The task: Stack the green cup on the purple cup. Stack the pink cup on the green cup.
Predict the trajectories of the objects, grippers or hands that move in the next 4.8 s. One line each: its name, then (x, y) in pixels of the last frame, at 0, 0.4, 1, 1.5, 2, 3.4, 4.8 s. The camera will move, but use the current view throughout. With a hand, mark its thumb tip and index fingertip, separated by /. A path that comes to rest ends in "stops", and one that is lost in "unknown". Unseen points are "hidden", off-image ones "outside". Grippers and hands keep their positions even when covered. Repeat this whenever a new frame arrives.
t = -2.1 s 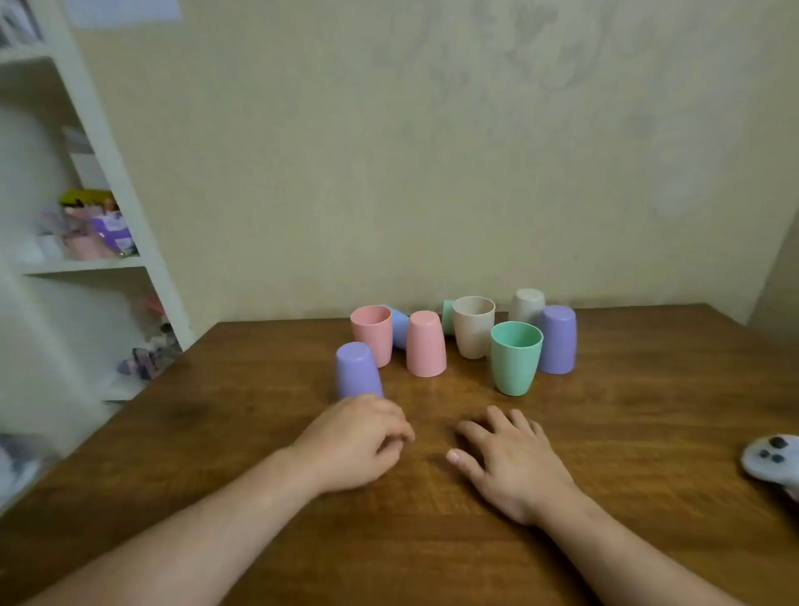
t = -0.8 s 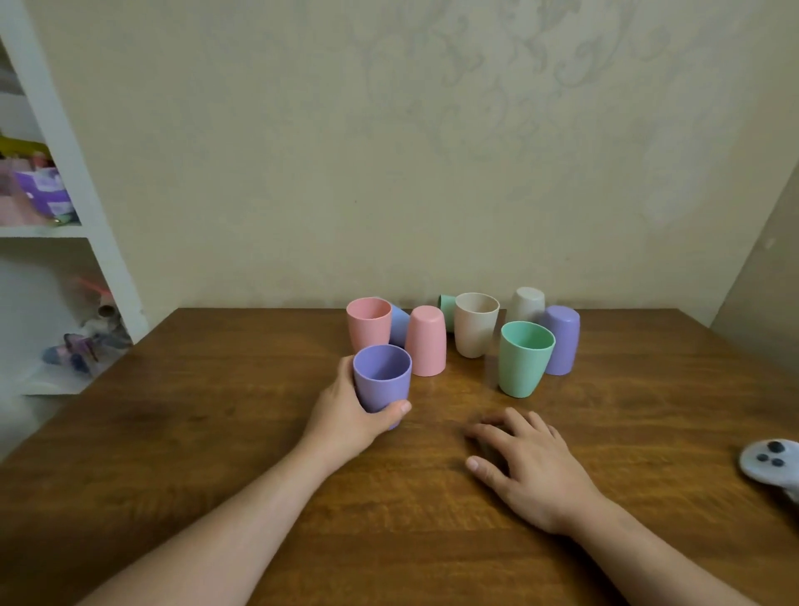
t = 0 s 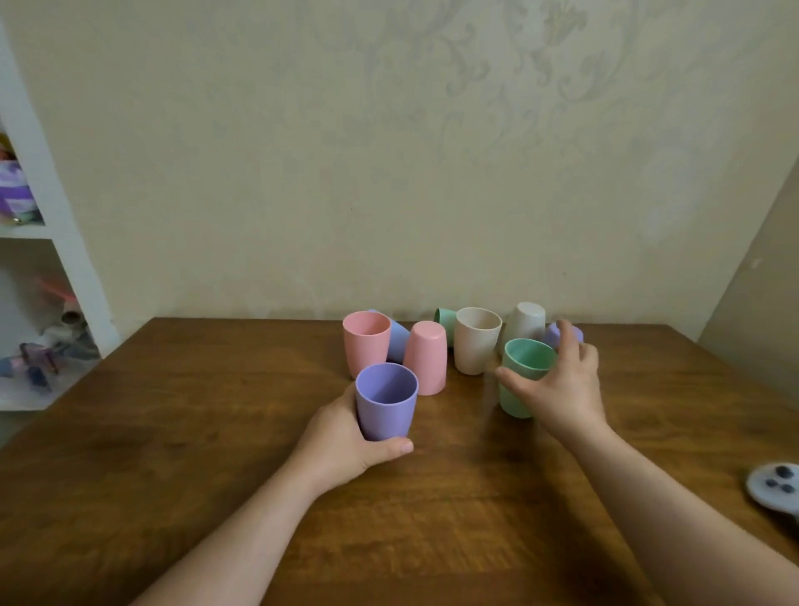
purple cup: (387, 404) (387, 406) (378, 401) (371, 409) (381, 404) (383, 408) (473, 396)
green cup: (524, 374) (483, 389) (395, 327) (385, 366) (483, 363) stops
pink cup: (426, 357) (426, 357) (426, 357) (426, 357) (426, 357) (442, 272) (488, 328)
left hand: (412, 445)/(387, 389) (406, 448)/(379, 368) (413, 413)/(387, 383) (412, 417)/(381, 370) (413, 414)/(382, 376) (406, 401)/(366, 357) (418, 442)/(416, 435)
right hand: (495, 370)/(557, 322) (459, 397)/(491, 346) (371, 346)/(412, 283) (368, 397)/(391, 336) (424, 350)/(418, 306) (419, 277)/(448, 254) (441, 412)/(468, 378)

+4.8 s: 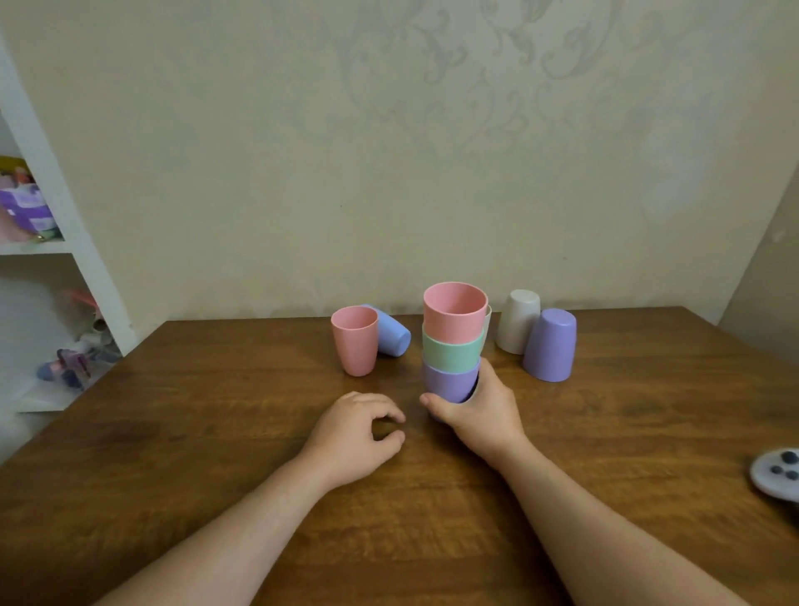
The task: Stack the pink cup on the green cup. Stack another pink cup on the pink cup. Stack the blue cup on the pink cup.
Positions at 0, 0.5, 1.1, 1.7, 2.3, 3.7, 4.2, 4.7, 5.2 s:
purple cup: (451, 385) (448, 383) (448, 383) (448, 384) (450, 384) (425, 391) (425, 391) stops
pink cup: (356, 340) (359, 337) (338, 305) (454, 260) (466, 277) (437, 278) stops
blue cup: (390, 334) (390, 334) (390, 334) (390, 334) (390, 334) (348, 353) (346, 350) (352, 172) (424, 243)
left hand: (403, 432)/(403, 426) (374, 347)/(315, 315) (350, 291)/(324, 299) (464, 274)/(431, 253) (474, 312)/(447, 288) (354, 351)/(335, 338) (372, 374)/(334, 349) (385, 179)/(353, 175) (454, 271)/(427, 254)
right hand: (423, 402)/(452, 368) (422, 397)/(450, 357) (422, 396)/(450, 358) (422, 397)/(451, 361) (419, 395)/(450, 357) (410, 415)/(433, 371) (403, 410)/(439, 352) (411, 398)/(436, 357) (412, 397)/(439, 354)

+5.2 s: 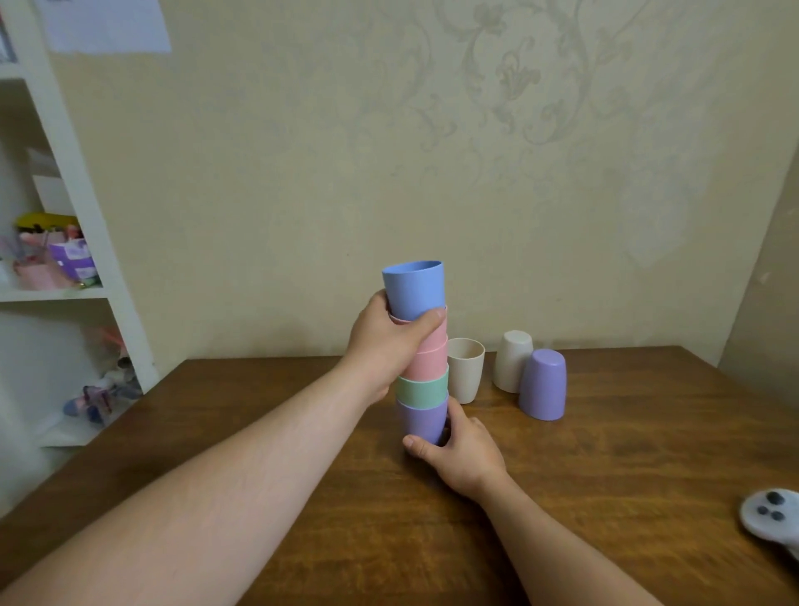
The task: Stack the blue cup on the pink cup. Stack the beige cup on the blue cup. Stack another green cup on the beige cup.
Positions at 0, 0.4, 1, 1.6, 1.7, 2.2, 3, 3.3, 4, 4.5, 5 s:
purple cup: (423, 422) (422, 421) (421, 417) (396, 415) stops
blue cup: (415, 291) (420, 292) (421, 291) (396, 294) stops
beige cup: (464, 369) (464, 369) (464, 369) (464, 369) (464, 369) (452, 362) (477, 254) (414, 192) (387, 256) (369, 257) (369, 257)
green cup: hidden hidden hidden (421, 351) (421, 351) (421, 351) (421, 351) (421, 351) (421, 351) (452, 408) (463, 395)
left hand: (440, 316)/(418, 301) (446, 320)/(415, 298) (447, 312)/(409, 282) (434, 427)/(399, 386) (431, 426)/(395, 384) (431, 421)/(392, 379) (432, 420)/(387, 377) (432, 413)/(382, 371) (431, 412)/(383, 372) stops
right hand: (407, 433)/(434, 392) (407, 433)/(434, 391) (408, 430)/(434, 391) (436, 458)/(421, 415) (453, 436)/(443, 407) (441, 367)/(467, 320) (460, 235)/(494, 228) (406, 172)/(450, 153) (383, 285)/(422, 234) (471, 438)/(448, 381) (450, 408)/(480, 365)

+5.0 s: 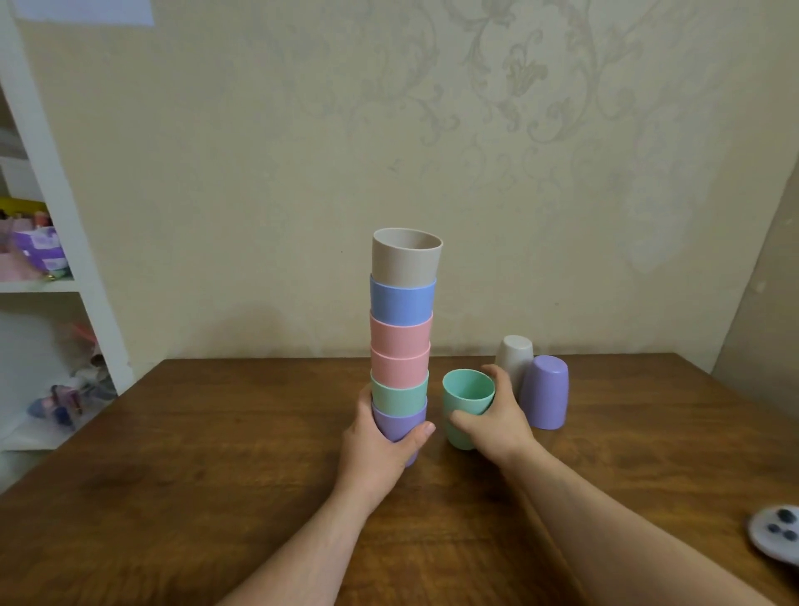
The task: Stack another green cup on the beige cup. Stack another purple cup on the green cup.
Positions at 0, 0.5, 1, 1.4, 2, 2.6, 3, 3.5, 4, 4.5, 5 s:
purple cup: (399, 427) (398, 428) (396, 427) (395, 428) (428, 427) stops
green cup: (467, 405) (481, 144) (386, 208) (399, 213) (402, 214) (436, 208) stops
purple cup: (544, 392) (544, 392) (544, 392) (544, 392) (544, 392) (544, 392) (544, 404) (508, 432) (536, 46) (431, 158) (443, 170)
left hand: (432, 425)/(380, 384) (432, 426)/(382, 380) (431, 422)/(379, 377) (430, 421)/(378, 378) (424, 371)/(379, 335) (450, 343)/(419, 318) (455, 341)/(422, 317) (455, 345)/(420, 318) (457, 343)/(421, 319) (453, 344)/(417, 320) (463, 339)/(425, 318)
right hand: (450, 417)/(480, 372) (465, 122)/(508, 124) (365, 224)/(408, 188) (372, 225)/(409, 201) (368, 238)/(406, 203) (529, 352)/(537, 316) (534, 409)/(524, 375) (493, 466)/(499, 394) (477, 98)/(545, 42) (395, 184)/(441, 145) (497, 306)/(506, 273)

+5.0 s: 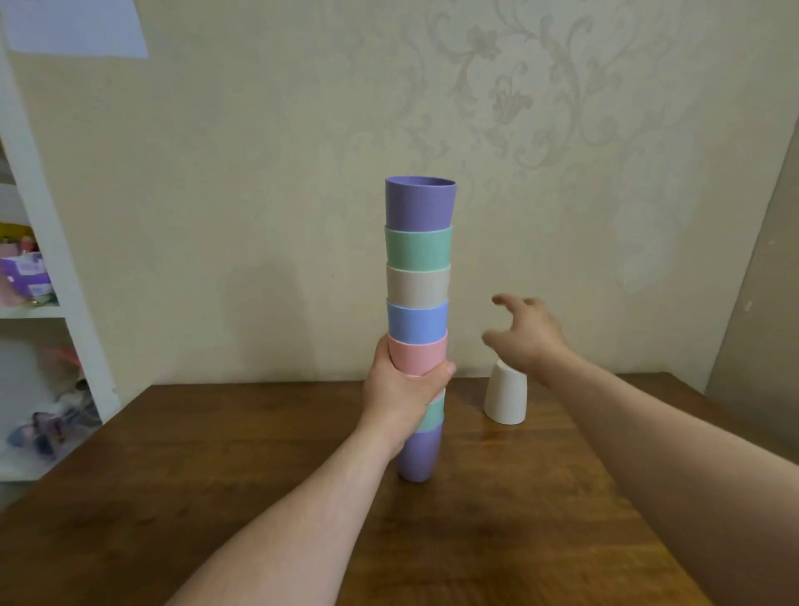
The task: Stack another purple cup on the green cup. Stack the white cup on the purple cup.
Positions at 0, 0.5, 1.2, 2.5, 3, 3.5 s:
purple cup: (419, 455) (419, 455) (419, 455) (432, 480) (428, 478) (436, 450)
white cup: (506, 394) (493, 401) (498, 386) (442, 151) stops
left hand: (453, 368)/(416, 344) (454, 363)/(418, 339) (452, 380)/(419, 351) (446, 440)/(431, 416) (453, 455)/(441, 421) (459, 469)/(439, 440)
right hand: (488, 331)/(496, 297) (506, 408)/(494, 378) (471, 396)/(497, 375) (391, 405)/(413, 369) (400, 420)/(414, 382) (412, 472)/(427, 423)

